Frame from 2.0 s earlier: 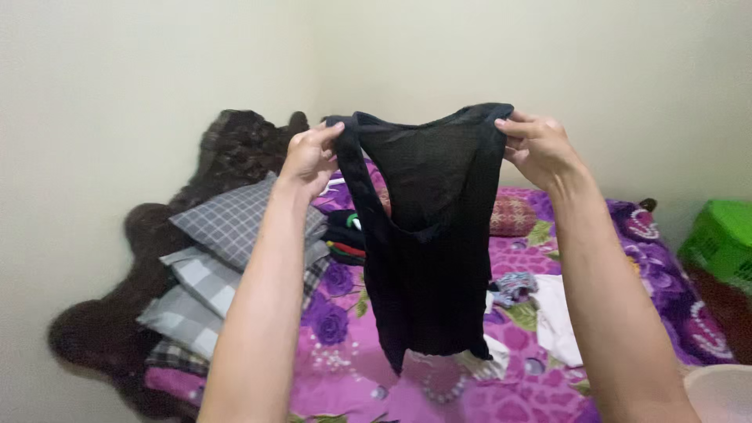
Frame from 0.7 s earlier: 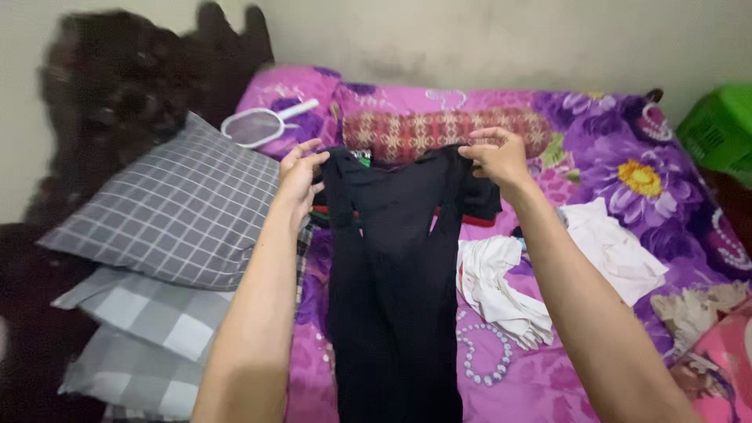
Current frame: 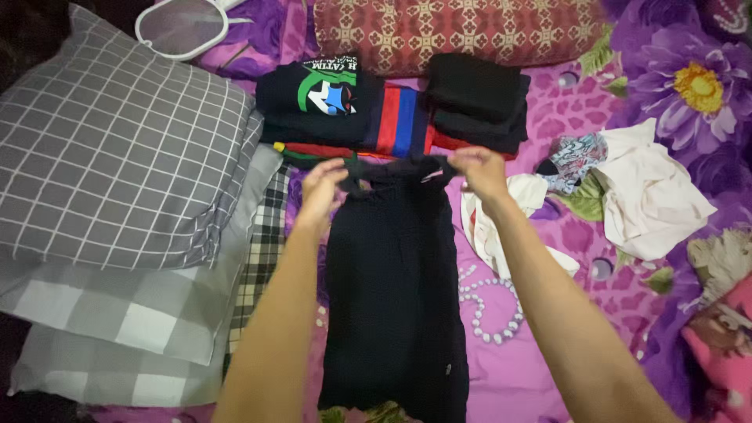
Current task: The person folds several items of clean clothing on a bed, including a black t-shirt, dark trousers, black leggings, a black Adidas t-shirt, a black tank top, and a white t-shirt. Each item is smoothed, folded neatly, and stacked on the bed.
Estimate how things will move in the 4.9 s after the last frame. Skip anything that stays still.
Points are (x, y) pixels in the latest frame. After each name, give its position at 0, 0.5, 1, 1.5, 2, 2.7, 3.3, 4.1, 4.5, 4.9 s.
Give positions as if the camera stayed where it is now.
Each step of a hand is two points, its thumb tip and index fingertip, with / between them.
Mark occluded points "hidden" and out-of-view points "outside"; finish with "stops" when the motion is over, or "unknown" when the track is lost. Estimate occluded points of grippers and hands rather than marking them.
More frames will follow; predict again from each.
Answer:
black tank top: (394, 288) (400, 312) (400, 323) (401, 324) (400, 317) (399, 283) (399, 261) (416, 259) (441, 254) (443, 262)
left hand: (344, 175)/(343, 163) (363, 280)/(354, 263) (356, 355)/(355, 346) (350, 391)/(325, 385) (331, 386)/(326, 382) (335, 295)/(330, 293) (338, 259)/(321, 257) (399, 264)/(388, 241) (461, 280)/(461, 270) (429, 279)/(418, 284)
right hand: (450, 160)/(454, 157) (451, 273)/(452, 269) (451, 360)/(450, 355) (454, 409)/(466, 407) (471, 397)/(470, 401) (478, 307)/(473, 306) (462, 262)/(468, 259) (414, 244)/(412, 244) (463, 264)/(458, 266) (448, 281)/(461, 275)

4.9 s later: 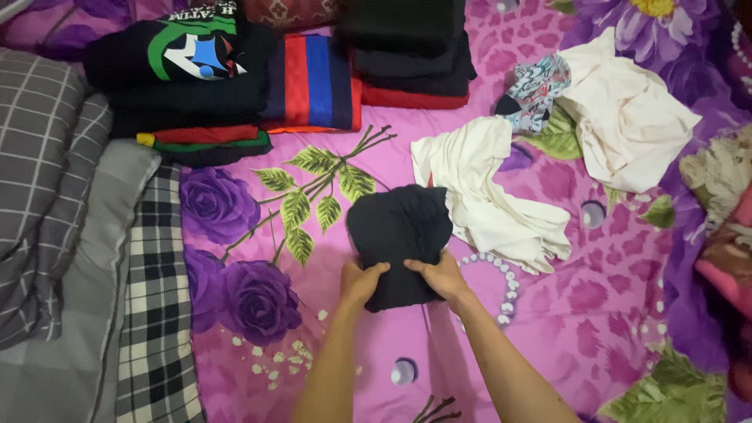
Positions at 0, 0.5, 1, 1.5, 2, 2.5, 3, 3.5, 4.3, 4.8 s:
black tank top: (399, 241) (375, 236) (313, 128) (200, 11) (184, 40) stops
left hand: (386, 267)/(375, 276) (340, 241)/(343, 234) (272, 123)/(276, 120) outside/(107, 0) (157, 53)/(138, 42) (250, 50)/(236, 30) (499, 100)/(471, 63) outside outside (633, 222)/(607, 202)
right hand: (408, 263)/(424, 252) (392, 225)/(398, 222) (315, 107)/(324, 102) (208, 5)/outside (237, 49)/(259, 18) (348, 38)/(369, 4) (638, 128)/(638, 82) outside outside outside

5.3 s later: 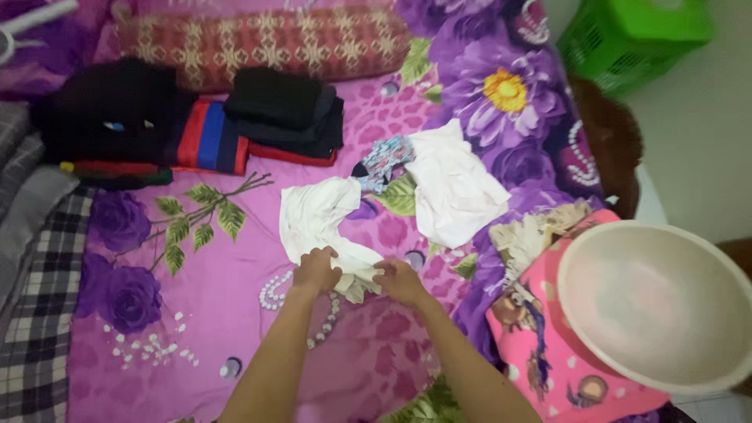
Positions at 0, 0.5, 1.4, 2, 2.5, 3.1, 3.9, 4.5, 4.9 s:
white t-shirt with red stripe: (325, 233) (327, 232) (349, 219) (392, 210) (364, 202) (335, 254) (219, 331) (125, 404) outside
left hand: (339, 272)/(333, 255) (334, 274)/(321, 252) (317, 150)/(315, 161) (280, 37)/(332, 61) (196, 68)/outside outside/(77, 137) outside outside unknown
right hand: (373, 279)/(374, 268) (361, 286)/(360, 272) (382, 155)/(379, 168) (469, 93)/(444, 94) (601, 5)/outside unknown

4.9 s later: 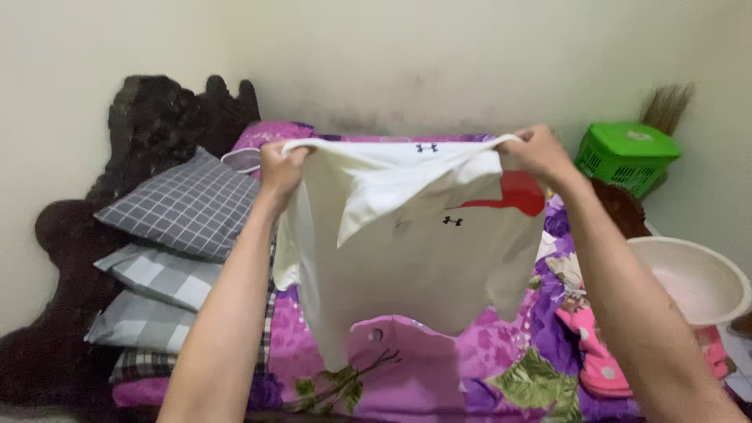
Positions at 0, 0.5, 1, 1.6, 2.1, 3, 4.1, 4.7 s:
white t-shirt with red stripe: (405, 241) (390, 275) (391, 260) (394, 290) (388, 291) (399, 288) (362, 255) (361, 260)
left hand: (308, 149)/(314, 147) (332, 187)/(327, 193) (351, 208)/(343, 208) (366, 234)/(361, 230) (445, 270)/(440, 272) (450, 286)/(442, 286) (345, 270)/(347, 270) (346, 287)/(338, 287)
right hand: (501, 144)/(499, 148) (452, 179)/(459, 178) (431, 205)/(438, 209) (442, 233)/(444, 227) (464, 258)/(471, 260) (466, 220)/(460, 224) (339, 199)/(337, 203) (369, 267)/(372, 273)

